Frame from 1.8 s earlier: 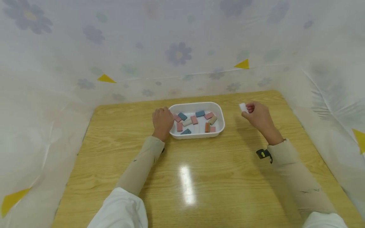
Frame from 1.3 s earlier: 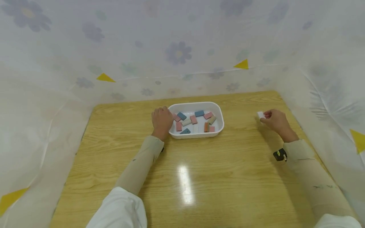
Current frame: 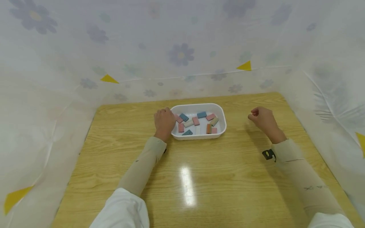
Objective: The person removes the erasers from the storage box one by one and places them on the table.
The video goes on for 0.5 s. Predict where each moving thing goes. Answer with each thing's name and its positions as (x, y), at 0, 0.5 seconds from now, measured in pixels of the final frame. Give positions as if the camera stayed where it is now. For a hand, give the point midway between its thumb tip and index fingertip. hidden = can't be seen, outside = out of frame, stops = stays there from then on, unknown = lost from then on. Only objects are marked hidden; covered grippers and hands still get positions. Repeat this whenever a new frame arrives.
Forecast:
right hand: (252, 115) (215, 123)

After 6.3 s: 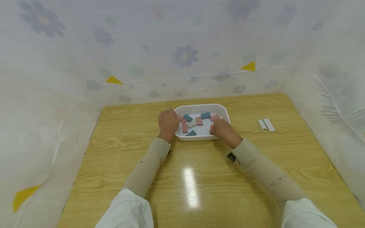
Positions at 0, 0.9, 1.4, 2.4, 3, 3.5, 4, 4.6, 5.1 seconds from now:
orange eraser: hidden (207, 127) (206, 127) (221, 114) (251, 121) (256, 123) (255, 124) hidden hidden
right hand: (215, 131) (211, 128) (211, 129) (227, 118) (256, 125) (261, 127) (260, 127) (237, 118) (220, 122)

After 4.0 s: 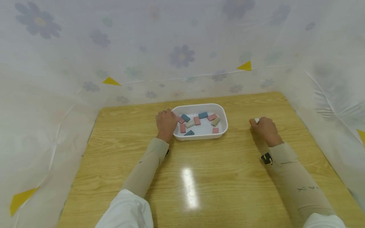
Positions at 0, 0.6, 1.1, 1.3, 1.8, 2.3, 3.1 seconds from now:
beige eraser: (216, 122) (216, 122) (216, 122) (215, 123) (215, 123) (214, 123) (221, 111)
right hand: (257, 126) (234, 117) (217, 121) (216, 123) (217, 122) (216, 122) (225, 113)

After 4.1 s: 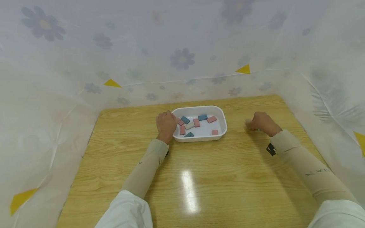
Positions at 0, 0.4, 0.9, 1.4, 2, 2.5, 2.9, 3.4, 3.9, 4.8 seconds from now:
pink eraser: (212, 119) (212, 119) (212, 119) (212, 119) (212, 119) (210, 120) (210, 120) (209, 121) (209, 117) (239, 111)
right hand: (253, 126) (253, 126) (252, 124) (247, 124) (218, 118) (214, 119) (214, 118) (214, 121) (213, 120) (243, 116)

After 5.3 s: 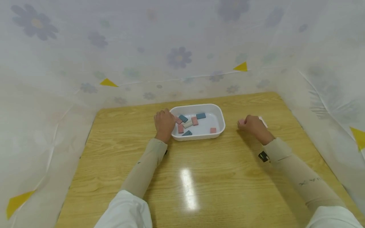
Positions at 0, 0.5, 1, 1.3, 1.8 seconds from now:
right hand: (247, 127) (246, 127) (244, 126) (243, 128) (220, 118)

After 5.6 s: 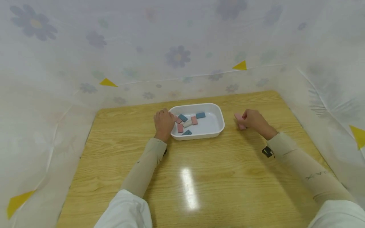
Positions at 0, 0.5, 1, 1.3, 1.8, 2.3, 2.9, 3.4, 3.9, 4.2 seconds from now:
pink eraser: (238, 117) (236, 122) stops
pink eraser: (194, 120) (194, 120) (194, 120) (194, 120) (194, 120) (194, 120) (194, 120) (194, 120) (196, 116) (202, 112)
right hand: (243, 120) (240, 126) (239, 127) (239, 128) (235, 121) (213, 114) (199, 121) (197, 121) (200, 117) (205, 113)

